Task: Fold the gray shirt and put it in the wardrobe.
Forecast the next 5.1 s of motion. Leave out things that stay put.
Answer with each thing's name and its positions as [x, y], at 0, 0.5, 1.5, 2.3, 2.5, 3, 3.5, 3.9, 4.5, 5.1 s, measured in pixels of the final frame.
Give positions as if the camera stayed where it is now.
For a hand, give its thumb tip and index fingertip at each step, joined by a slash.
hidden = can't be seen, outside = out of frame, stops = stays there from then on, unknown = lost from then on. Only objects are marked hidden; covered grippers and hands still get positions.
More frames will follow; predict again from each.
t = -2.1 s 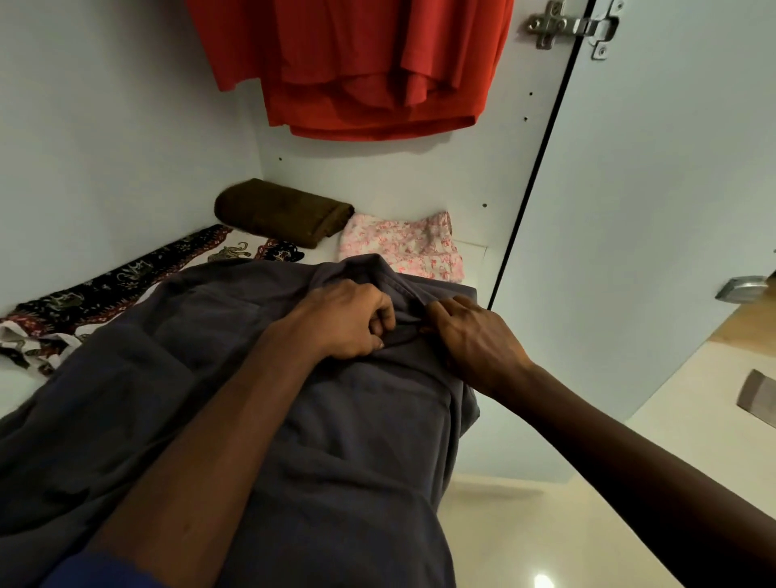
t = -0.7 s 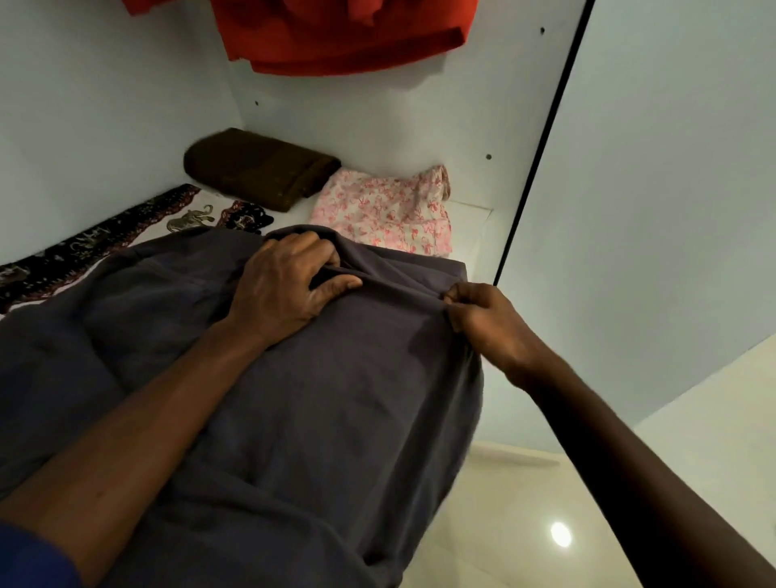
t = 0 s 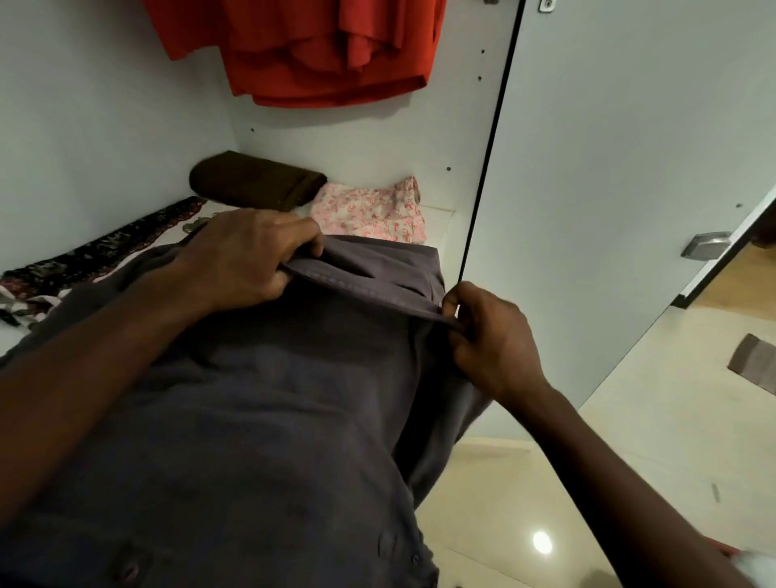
gray button-up shirt: [255, 406] [212, 451] [215, 412] [308, 419] [300, 424] [244, 432] [205, 444] [223, 460] [255, 443] [332, 422]
left hand: [281, 275]/[314, 251] [235, 373]/[273, 340] [269, 296]/[252, 310] [265, 228]/[296, 238] [175, 243]/[192, 238] [51, 301]/[62, 330] outside outside outside [387, 471]/[351, 429]
right hand: [456, 335]/[448, 321] [417, 455]/[417, 442] [380, 246]/[395, 242] [290, 242]/[278, 244] [279, 238]/[266, 252] [155, 240]/[124, 221] [5, 286]/[39, 284] [19, 301]/[9, 296] outside [102, 283]/[109, 274]

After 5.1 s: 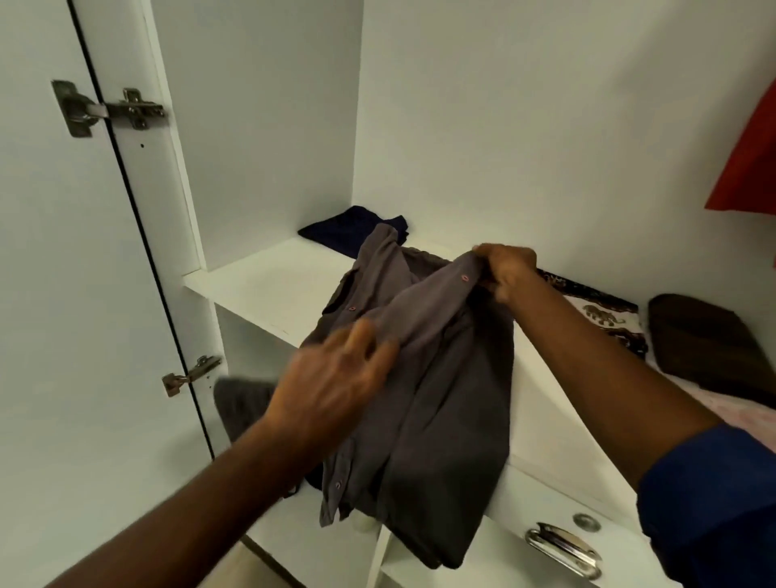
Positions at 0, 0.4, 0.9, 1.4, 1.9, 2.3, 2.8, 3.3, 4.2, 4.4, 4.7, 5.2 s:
gray button-up shirt: [418, 388] [428, 375] [423, 358] [416, 360] [397, 352] [392, 362] [400, 378] [354, 436] [380, 342] [383, 342] [381, 327] [385, 325]
left hand: [376, 402]/[392, 352] [414, 335]/[397, 349] [414, 268]/[404, 287] [400, 279]/[387, 300] [399, 371]/[396, 339] [326, 416]/[302, 381] [325, 473]/[328, 446] [255, 542]/[278, 517] [313, 284]/[334, 298] [321, 299]/[338, 289] [325, 299]/[332, 274] [339, 431]/[361, 373]
right hand: [476, 254]/[481, 254] [512, 287]/[506, 295] [487, 255]/[510, 243] [463, 258]/[477, 246] [387, 440]/[433, 347] [435, 470]/[484, 473] [387, 513]/[424, 509] [374, 562]/[359, 540] [480, 338]/[453, 343] [476, 321]/[460, 333] [318, 413]/[346, 344] [408, 326]/[425, 338]

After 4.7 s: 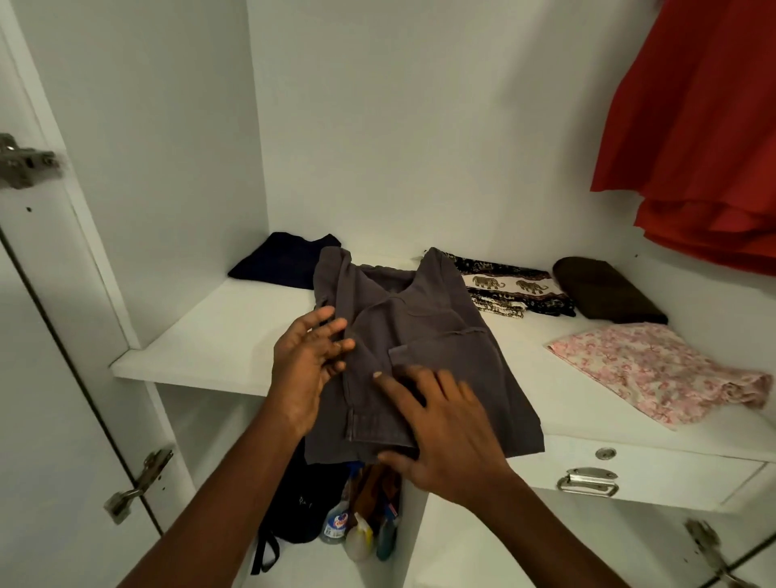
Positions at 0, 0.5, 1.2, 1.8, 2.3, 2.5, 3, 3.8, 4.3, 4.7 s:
gray button-up shirt: [412, 352] [401, 348] [427, 345] [407, 276] [389, 310] [389, 305] [403, 289] [318, 243] [274, 221] [242, 319]
left hand: [336, 340]/[333, 312] [402, 468]/[403, 402] [335, 410]/[354, 374] [299, 220]/[296, 195] [326, 264]/[325, 259] [328, 271]/[309, 259] [387, 279]/[389, 278] [312, 243]/[303, 255] [244, 235]/[245, 241] [200, 328]/[139, 342]
right hand: [379, 459]/[381, 379] [420, 342]/[435, 348] [522, 418]/[499, 373] [502, 218]/[488, 248] [448, 270]/[455, 285] [452, 276]/[466, 286] [446, 282]/[440, 297] [334, 263]/[307, 248] [361, 266]/[345, 276] [306, 285]/[320, 278]

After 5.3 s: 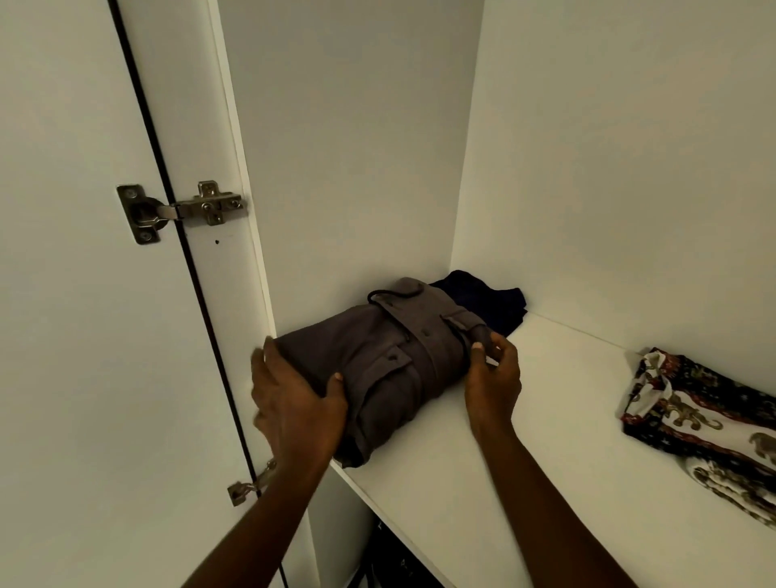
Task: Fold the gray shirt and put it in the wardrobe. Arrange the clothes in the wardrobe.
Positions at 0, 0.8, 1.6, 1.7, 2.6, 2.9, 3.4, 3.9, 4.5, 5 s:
gray button-up shirt: [382, 364] [375, 363] [377, 350] [376, 350] [391, 341] stops
folded navy garment: [487, 303] [493, 300] [563, 354] [564, 356] [559, 361] stops
left hand: [347, 371]/[291, 338] [445, 384]/[418, 314] [451, 371]/[436, 308] [452, 372]/[434, 308] [401, 548]/[390, 466] outside outside outside outside/[761, 583] outside
right hand: [481, 345]/[495, 334] [491, 344]/[490, 321] [510, 368]/[515, 338] [513, 370]/[517, 338] [523, 563]/[544, 500] outside outside outside outside outside

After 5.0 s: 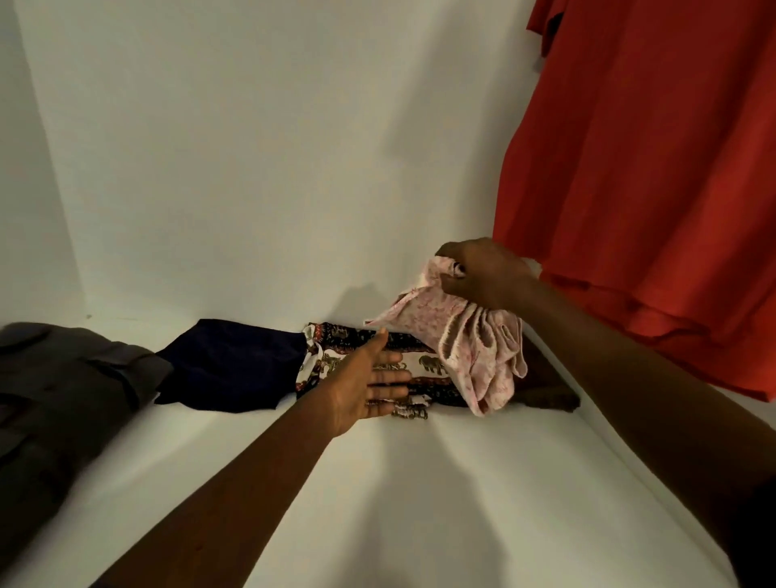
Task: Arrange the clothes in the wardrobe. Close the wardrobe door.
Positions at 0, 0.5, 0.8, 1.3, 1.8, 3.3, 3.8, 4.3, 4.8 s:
pink floral garment: [461, 333] [396, 347] [395, 351] [398, 361] [439, 513] stops
left hand: [382, 330]/[404, 358] [355, 348]/[353, 357] [354, 369]/[351, 361] [344, 402]/[312, 363] unknown
right hand: [439, 278]/[435, 258] [371, 399]/[357, 355] [404, 373]/[389, 341] [401, 393]/[382, 358] unknown

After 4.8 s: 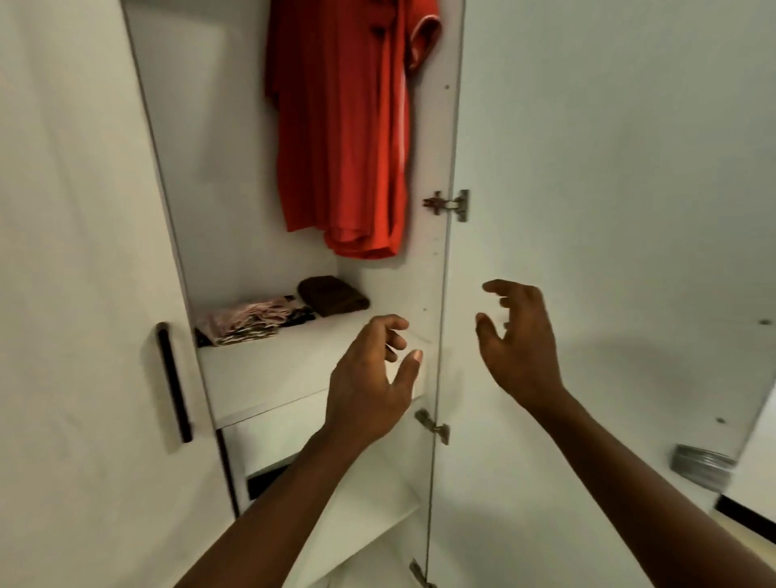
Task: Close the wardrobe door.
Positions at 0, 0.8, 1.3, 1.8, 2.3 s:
wardrobe door with black handle and lock: [606, 279] [641, 284] [617, 422] [400, 393] [349, 336]
left hand: [429, 350]/[417, 324] [716, 380]/[690, 329] [634, 492]/[567, 394] [322, 432]/[238, 385] [228, 368]/[89, 354]
right hand: [495, 318]/[501, 284] [740, 307]/outside [605, 393]/[646, 408] [307, 411]/[327, 373] [242, 389]/[244, 320]

